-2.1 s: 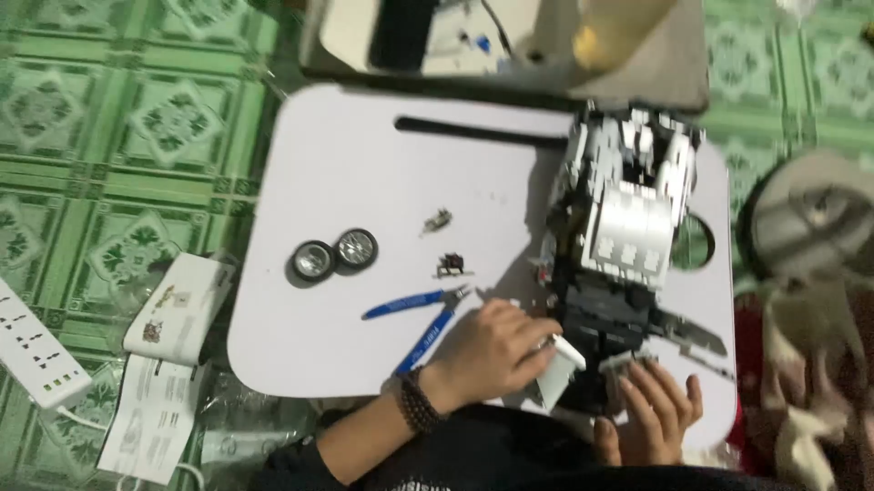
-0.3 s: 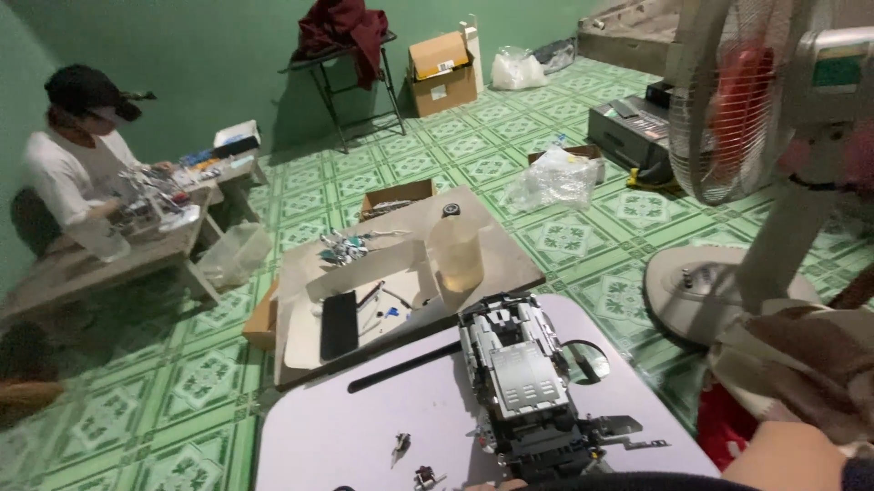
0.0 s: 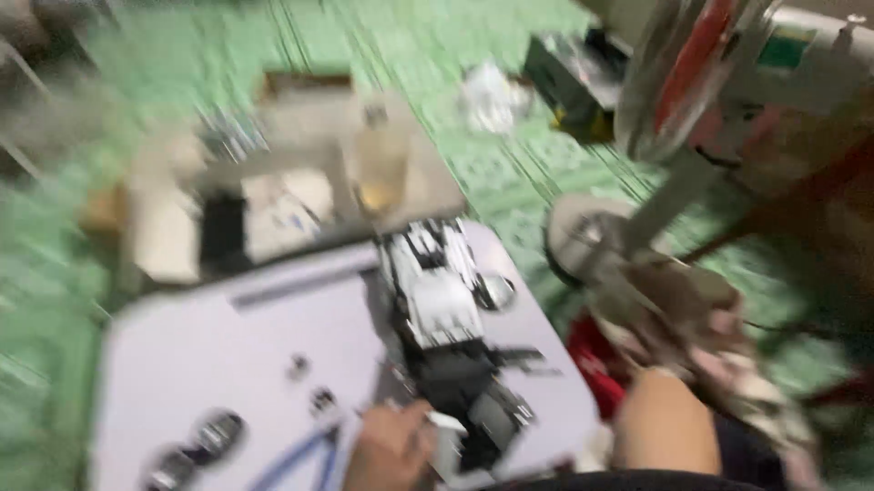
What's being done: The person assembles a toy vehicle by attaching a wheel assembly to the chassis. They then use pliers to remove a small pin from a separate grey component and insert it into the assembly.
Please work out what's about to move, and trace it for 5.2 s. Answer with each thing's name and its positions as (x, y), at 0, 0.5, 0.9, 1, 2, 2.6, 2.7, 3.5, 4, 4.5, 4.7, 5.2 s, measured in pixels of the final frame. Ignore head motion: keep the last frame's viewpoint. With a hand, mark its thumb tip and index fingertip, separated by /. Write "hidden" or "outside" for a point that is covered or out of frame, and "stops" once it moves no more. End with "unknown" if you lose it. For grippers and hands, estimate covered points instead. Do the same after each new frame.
loose grey toy body panel: (445, 442) outside (449, 447) (452, 445) (457, 449) (425, 454) (426, 453) (375, 455) stops
hinged grey toy body panel: (498, 413) (498, 413) (498, 413) (498, 413) (498, 413) (527, 425) (529, 422) (526, 419) (524, 414) (529, 397) (532, 391) (535, 397)
left hand: (427, 435)/(422, 409) (361, 480)/(354, 455) (432, 418)/(433, 404) (435, 413)/(437, 400) (452, 408)/(455, 399) (415, 410)/(418, 406) (417, 410)/(420, 406) (373, 422)/(375, 410) (488, 447)/(479, 415) (498, 445)/(488, 416) (506, 445)/(490, 415) (516, 436)/(511, 414)
right hand: outside/(682, 475) (696, 411)/(664, 381) outside/(752, 479) outside (506, 451)/(508, 457) (489, 433)/(495, 423) (489, 431)/(496, 423) (524, 468)/(530, 463) (510, 462)/(514, 442) (528, 435)/(534, 398) (529, 427)/(535, 367) (524, 439)/(535, 382)

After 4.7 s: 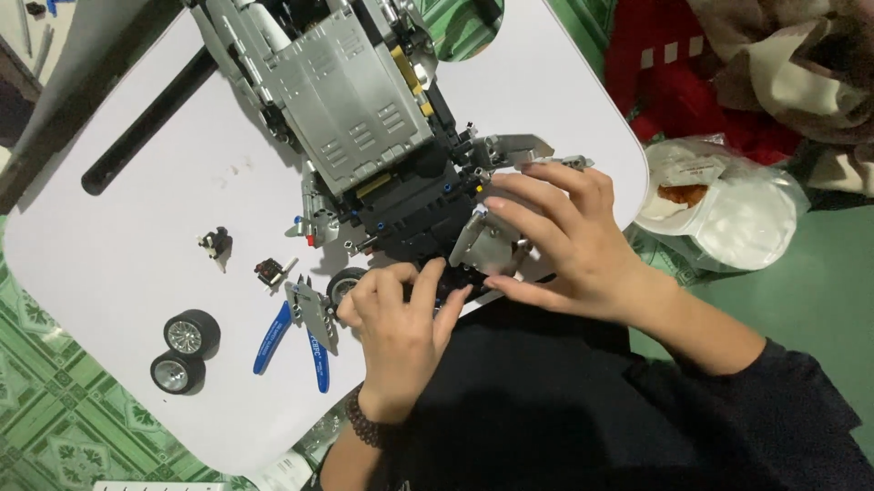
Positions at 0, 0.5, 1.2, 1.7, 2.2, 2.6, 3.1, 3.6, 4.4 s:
hinged grey toy body panel: (488, 241) (496, 242) (509, 256) (512, 254) (501, 254) (491, 246) (492, 261) hidden hidden
left hand: (466, 286)/(440, 260) (476, 279)/(465, 261) (470, 280)/(464, 252) (468, 285)/(447, 255) (454, 288)/(440, 258) (457, 284)/(444, 263) (459, 297)/(437, 268) (441, 294)/(423, 265) (428, 307)/(417, 274)
right hand: (491, 274)/(491, 203) (486, 283)/(494, 221) (510, 252)/(502, 223) (517, 257)/(504, 244) (510, 254)/(504, 248) (501, 249)/(490, 233) (505, 265)/(494, 238) (454, 290)/(439, 264) (461, 305)/(430, 282)

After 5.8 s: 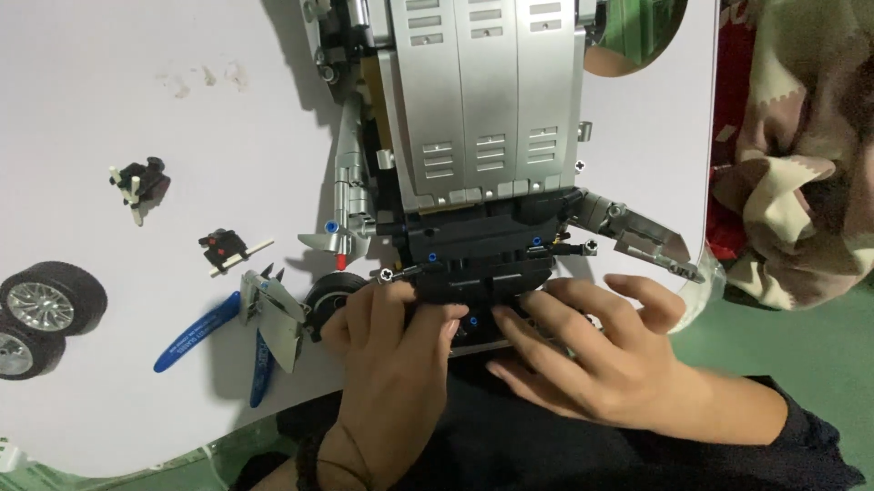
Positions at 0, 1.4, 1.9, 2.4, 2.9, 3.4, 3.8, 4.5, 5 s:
left hand: (455, 326)/(459, 309) (452, 346)/(473, 333) (455, 363)/(471, 347) (476, 326)/(495, 313) (503, 305)/(482, 326) (496, 326)/(482, 332) (508, 304)/(477, 326) (491, 324)/(477, 306) (486, 333)/(481, 296)
right hand: (495, 349)/(500, 311) (588, 479)/(588, 478) outside outside (546, 435)/(500, 400) (557, 425)/(518, 394) (613, 392)/(618, 315) (582, 396)/(547, 336) (577, 401)/(536, 315)

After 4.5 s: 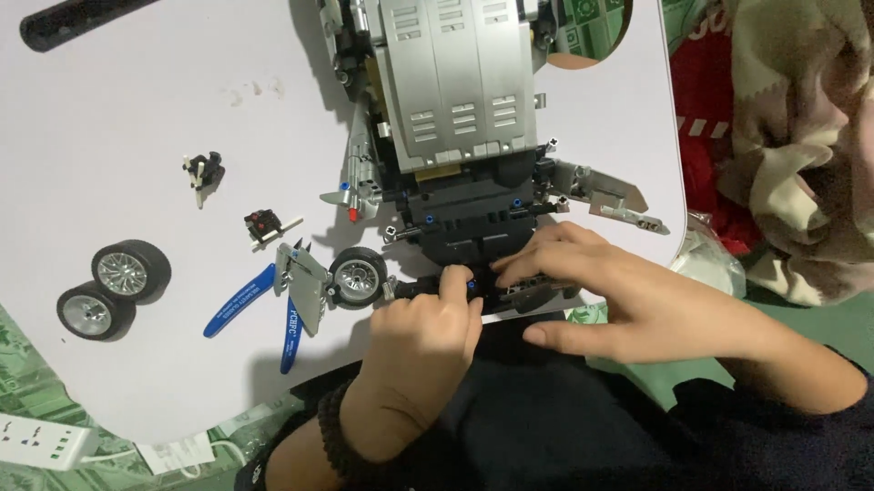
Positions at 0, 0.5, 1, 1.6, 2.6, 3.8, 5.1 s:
hinged grey toy body panel: (535, 293) (535, 293) (535, 293) (535, 293) (535, 293) (524, 301) (517, 291)
left hand: (468, 296)/(453, 278) (466, 307)/(458, 272) (467, 310)/(456, 276) (473, 314)/(464, 277) (481, 293)/(478, 286) (457, 325)/(440, 294) (459, 307)/(466, 279)
right hand: (536, 339)/(508, 294) (533, 345)/(500, 278) (542, 347)/(496, 279) (536, 357)/(490, 270) (555, 360)/(503, 271) (544, 302)/(497, 292) (533, 284)/(522, 276)

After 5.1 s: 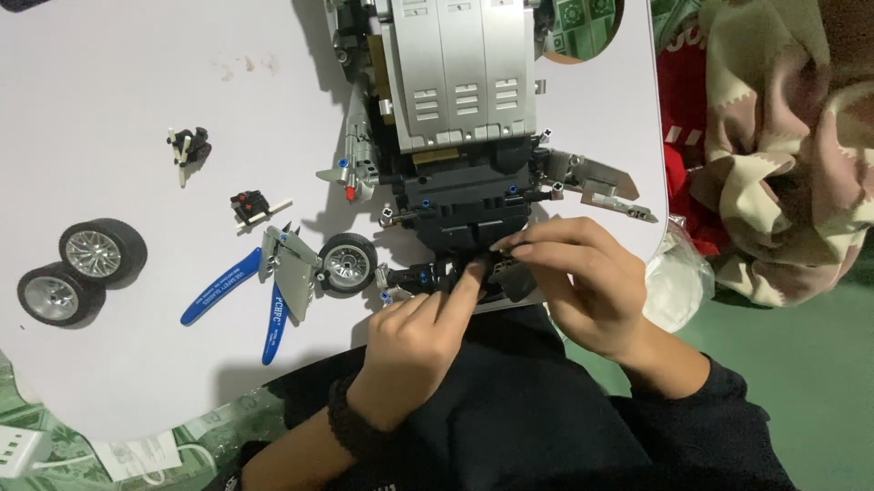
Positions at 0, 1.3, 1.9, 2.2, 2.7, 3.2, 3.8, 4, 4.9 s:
loose grey toy body panel: (292, 270) (292, 270) (304, 288) (303, 280) (401, 317) (455, 280) (461, 281) (464, 282) (466, 259)
hinged grey toy body panel: (515, 276) (541, 268) (541, 268) (541, 268) (541, 268) (541, 260) stops
left hand: (459, 291)/(467, 261) (318, 308)/(322, 318) (333, 312)/(305, 234) (318, 283)/(321, 236) (418, 327)/(411, 262) (443, 283)/(473, 242) (448, 288)/(483, 249) (450, 276)/(467, 254) (454, 254)/(446, 213)
right hand: (533, 264)/(524, 253) (583, 445)/(561, 433) (412, 395)/(381, 385) (364, 369)/(356, 365) (464, 356)/(464, 370) (483, 279)/(573, 241) (482, 276)/(576, 223) (484, 276)/(590, 223) (488, 269)/(595, 226)

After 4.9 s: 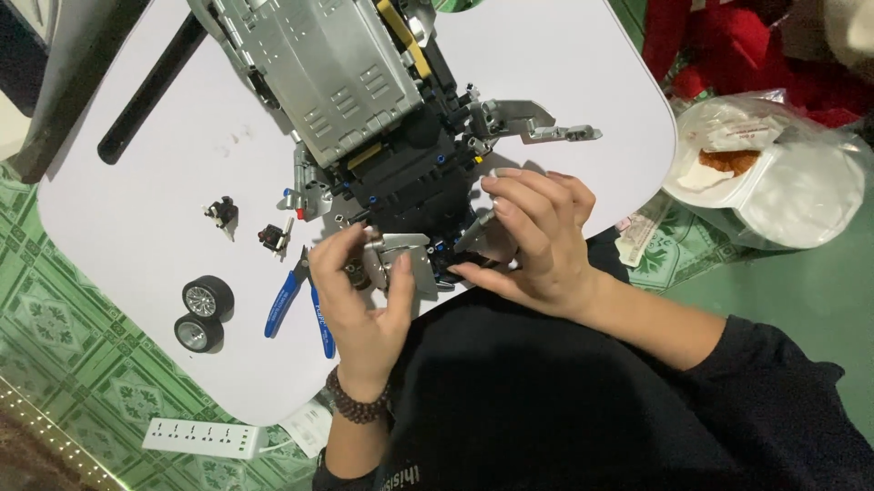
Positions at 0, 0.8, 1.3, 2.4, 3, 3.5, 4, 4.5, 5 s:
loose grey toy body panel: (404, 263) (422, 271) (428, 268) (411, 274) (418, 272) (417, 275) (413, 280) (374, 302) (373, 377)
left hand: (402, 259)/(369, 231) (406, 271)/(407, 245) (412, 263)/(416, 242) (429, 267)/(408, 238) (417, 253)/(424, 254) (417, 253)/(423, 267) (419, 263)/(416, 249) (358, 291)/(360, 259) (351, 351)/(395, 316)
right hand: (447, 261)/(492, 204) (443, 261)/(479, 216) (454, 237)/(440, 241) (441, 259)/(431, 248) (440, 249)/(434, 248) (434, 248)/(438, 249) (436, 264)/(432, 251) (449, 292)/(442, 285) (399, 370)/(374, 359)

